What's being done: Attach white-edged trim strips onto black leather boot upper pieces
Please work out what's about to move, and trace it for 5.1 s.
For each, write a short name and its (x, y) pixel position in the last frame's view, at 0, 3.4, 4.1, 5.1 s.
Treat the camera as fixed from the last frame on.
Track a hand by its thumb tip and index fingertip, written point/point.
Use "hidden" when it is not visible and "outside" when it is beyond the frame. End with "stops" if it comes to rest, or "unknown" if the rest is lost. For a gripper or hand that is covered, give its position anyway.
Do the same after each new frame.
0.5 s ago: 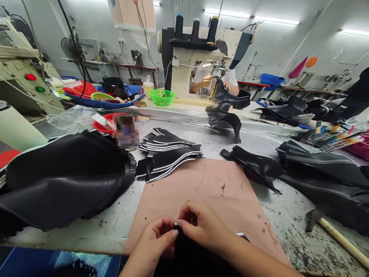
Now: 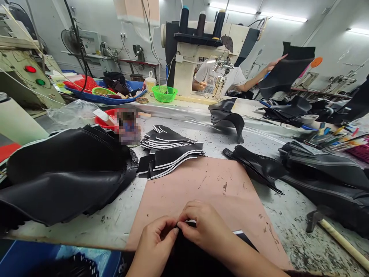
black leather boot upper panel: (193, 258) (202, 241) (194, 250) (205, 255)
curved black leather piece: hidden (219, 176) (190, 225) (209, 218)
left hand: (181, 228)/(183, 232) (167, 258)/(177, 242) (165, 264)/(175, 246) (194, 257)/(185, 225)
right hand: (181, 224)/(176, 229) (223, 177)/(223, 176) (170, 222)/(172, 223) (207, 211)/(214, 204)

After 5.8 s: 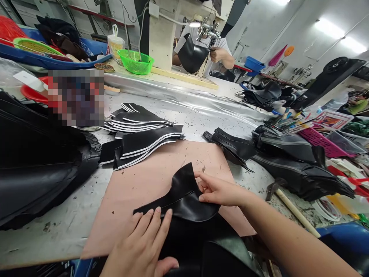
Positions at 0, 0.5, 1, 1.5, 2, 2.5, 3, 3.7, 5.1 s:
black leather boot upper panel: (193, 242) (201, 233) (207, 232) (214, 228) (210, 238) (161, 234) stops
curved black leather piece: (183, 200) (184, 195) (189, 195) (187, 197) (184, 198) (158, 212) stops
white-edged black trim strip: hidden hidden hidden hidden hidden (144, 142) (145, 145) (150, 152) (156, 178)
left hand: (179, 253)/(170, 214) (188, 252)/(179, 215) (190, 247)/(189, 214) (195, 253)/(200, 212) (192, 243)/(194, 213) (122, 155)/(117, 152) (121, 153)/(116, 148) (133, 169)/(128, 174) (126, 193)/(123, 194)
right hand: (200, 200)/(187, 178) (198, 193)/(186, 175) (215, 202)/(215, 191) (216, 202)/(221, 197) (214, 215)/(205, 211) (157, 199)/(159, 205) (141, 181)/(136, 188) (137, 179)/(134, 187) (241, 192)/(254, 198)

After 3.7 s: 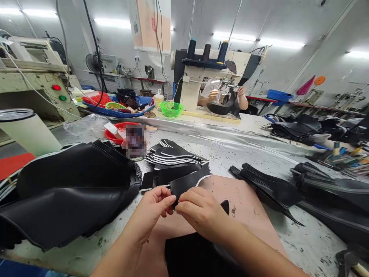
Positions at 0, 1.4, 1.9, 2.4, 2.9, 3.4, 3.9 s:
black leather boot upper panel: (199, 262) (199, 262) (199, 262) (199, 262) (199, 262) (199, 262) outside
white-edged black trim strip: (189, 182) (191, 208) (191, 209) (192, 208) (195, 213) (195, 215) (192, 215)
left hand: (178, 196)/(172, 200) (165, 217)/(164, 217) (166, 218)/(164, 216) (168, 218)/(166, 217) (166, 227)/(164, 226) (169, 233)/(180, 223) outside/(172, 271)
right hand: (181, 206)/(178, 212) (291, 248)/(314, 262) (191, 271)/outside (264, 272)/(255, 258) (176, 240)/(178, 242) (179, 249)/(183, 252) (177, 249)/(179, 257)

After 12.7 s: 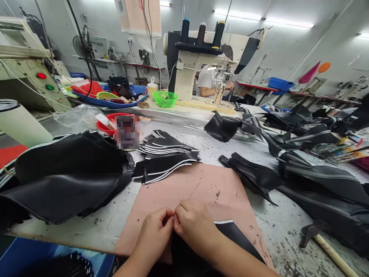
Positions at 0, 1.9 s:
black leather boot upper panel: (213, 250) (210, 234)
left hand: (176, 215)/(180, 221) (159, 236)/(182, 220)
right hand: (179, 214)/(177, 219) (239, 161)/(237, 159)

